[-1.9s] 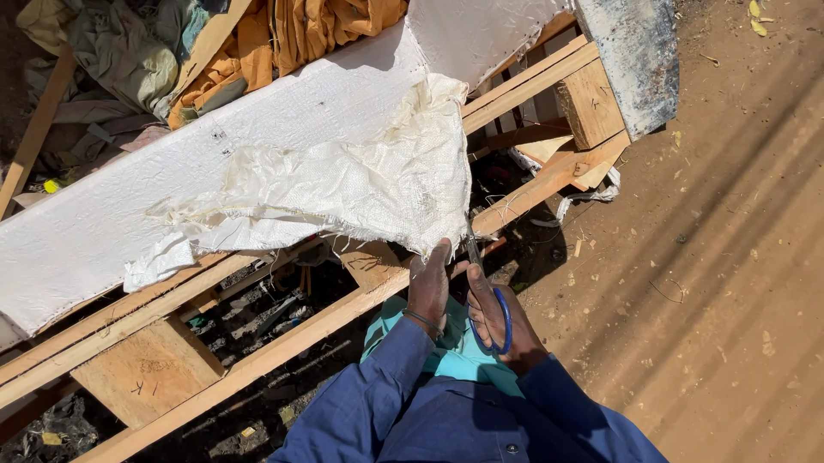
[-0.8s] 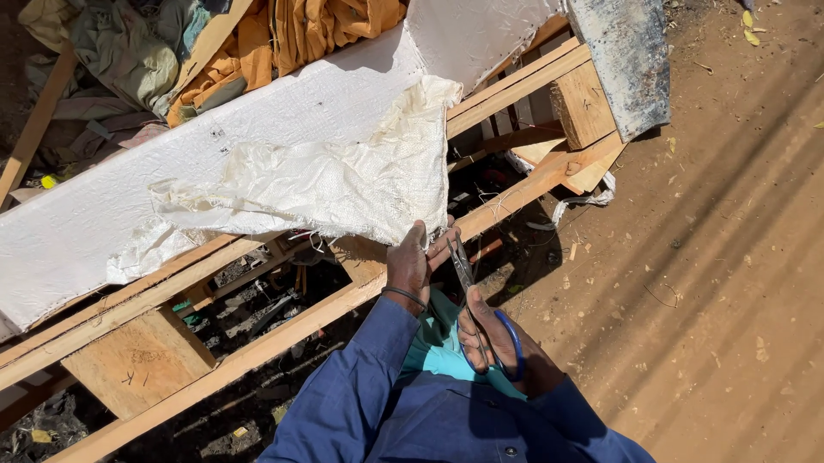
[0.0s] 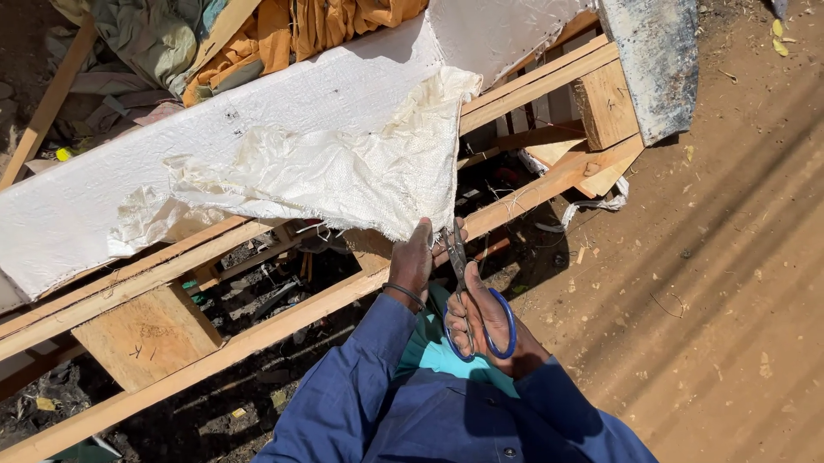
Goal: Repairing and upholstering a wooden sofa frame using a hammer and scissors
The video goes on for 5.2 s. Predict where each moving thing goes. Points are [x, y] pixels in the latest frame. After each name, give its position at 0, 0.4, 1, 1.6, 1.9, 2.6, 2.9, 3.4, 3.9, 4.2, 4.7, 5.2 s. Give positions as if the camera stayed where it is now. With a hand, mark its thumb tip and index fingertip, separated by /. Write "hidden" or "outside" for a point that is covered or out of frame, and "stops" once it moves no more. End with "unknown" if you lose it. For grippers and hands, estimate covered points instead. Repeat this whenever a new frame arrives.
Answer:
white woven sack: [354, 171] [356, 174] [356, 187] [360, 198] [363, 196] [355, 199] [334, 182] [355, 186] [359, 179] stops
blue-handled scissors: [467, 289] [467, 270] [460, 250] [462, 220] [465, 210] [476, 243] [525, 237] [549, 299] [502, 288] [456, 270] [461, 253] [466, 239]
left hand: [428, 217]/[440, 234] [436, 231]/[437, 265] [431, 280]/[424, 261] [424, 275]/[416, 266] [424, 285]/[418, 279] [397, 286]/[420, 294] [313, 254]/[345, 258] [437, 171]/[441, 177] [439, 179]/[442, 195] [436, 188]/[452, 210] [435, 194]/[457, 235] [429, 201]/[438, 254]
right hand: [473, 260]/[455, 312] [465, 245]/[458, 291] [462, 221]/[452, 268] [465, 192]/[452, 236] [469, 178]/[454, 223] [441, 234]/[460, 252] [478, 241]/[502, 250] [511, 300]/[533, 315] [478, 270]/[484, 299] [462, 245]/[439, 291] [471, 226]/[442, 268] [475, 211]/[452, 256]

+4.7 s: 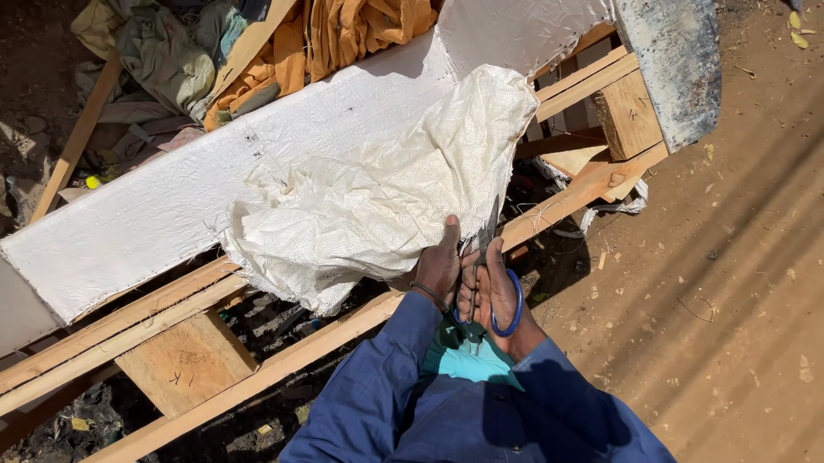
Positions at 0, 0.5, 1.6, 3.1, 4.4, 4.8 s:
blue-handled scissors: [485, 268] [490, 253] [499, 238] [552, 242] [526, 260] [525, 255]
left hand: [457, 210]/[478, 249] [451, 217]/[460, 268] [436, 248]/[440, 286] [498, 250]/[473, 231] [506, 173]/[505, 205] [498, 177]/[500, 210]
right hand: [495, 241]/[467, 283] [498, 225]/[476, 271] [510, 206]/[488, 250] [511, 246]/[529, 254] [548, 234]/[502, 276] [540, 235]/[509, 271]

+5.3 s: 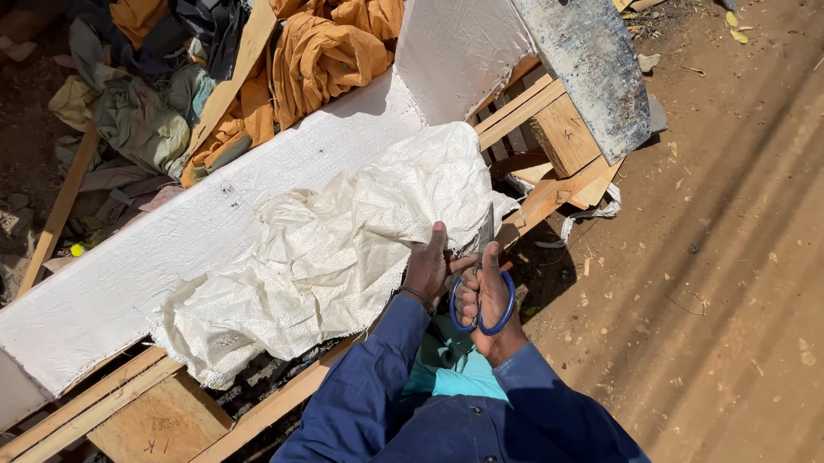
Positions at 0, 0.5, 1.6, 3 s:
blue-handled scissors: [484, 268] [488, 298] [487, 307] [483, 301]
left hand: [441, 223]/[451, 254] [488, 196]/[488, 198] [481, 223]/[484, 240] [468, 248]/[468, 289]
right hand: [493, 249]/[471, 286] [485, 288]/[488, 329] [489, 293]/[472, 331] [498, 280]/[464, 313]

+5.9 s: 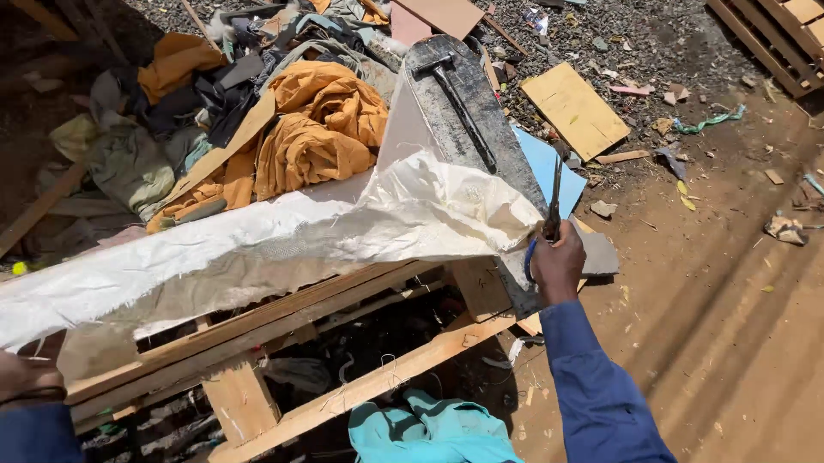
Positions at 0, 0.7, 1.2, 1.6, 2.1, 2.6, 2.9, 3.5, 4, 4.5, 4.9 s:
white woven sack: [309, 244] [139, 298] [198, 393] [213, 404] [206, 401] [222, 379] [224, 354] stops
blue-handled scissors: [551, 221] [423, 178] [466, 319] [497, 307] [506, 335] [512, 252] [564, 214] [569, 288] [555, 161] outside outside
black metal hammer: [460, 109] [460, 109] [460, 109] [460, 109] [460, 109] [460, 109] [460, 109] [441, 104] [428, 180] outside outside
left hand: [10, 312]/[40, 341] outside unknown
right hand: [539, 229]/[547, 237] [416, 201]/[430, 199] [455, 333]/[468, 330] [478, 317]/[491, 319] [496, 345]/[515, 359] [506, 263]/[521, 271] [557, 234]/[562, 235] [567, 297]/[575, 296] [551, 182]/[551, 173] outside outside

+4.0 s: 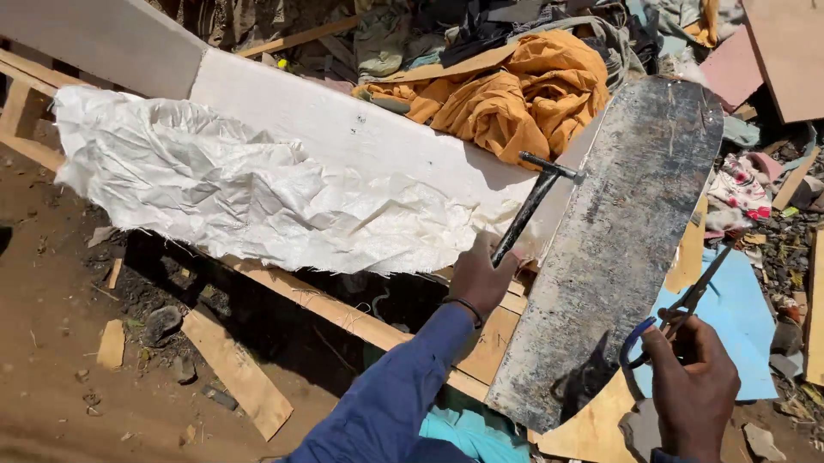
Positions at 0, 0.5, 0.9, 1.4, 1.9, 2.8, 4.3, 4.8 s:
blue-handled scissors: [676, 315] outside outside outside outside outside outside hidden
black metal hammer: [525, 212] [134, 415] outside outside outside outside outside outside
green fabric strip with white backing: hidden [112, 196] [112, 196] [112, 196] [112, 196] [112, 196] [112, 196] [131, 202]
left hand: [516, 252]/[495, 238] [163, 437]/[202, 427] outside outside outside outside [8, 161]/[39, 181] [96, 196]/[106, 190]
right hand: [644, 328]/[661, 322] outside/[215, 428] outside outside outside outside outside unknown

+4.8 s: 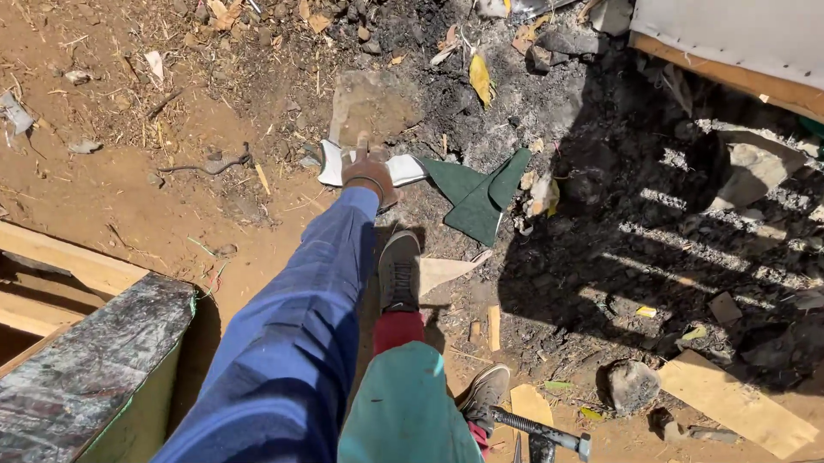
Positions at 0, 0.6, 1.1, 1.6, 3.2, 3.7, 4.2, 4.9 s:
green fabric strip with white backing: [451, 184] [459, 273] outside hidden hidden hidden hidden hidden
left hand: [394, 198]/[381, 165] [438, 306]/[403, 280] outside unknown

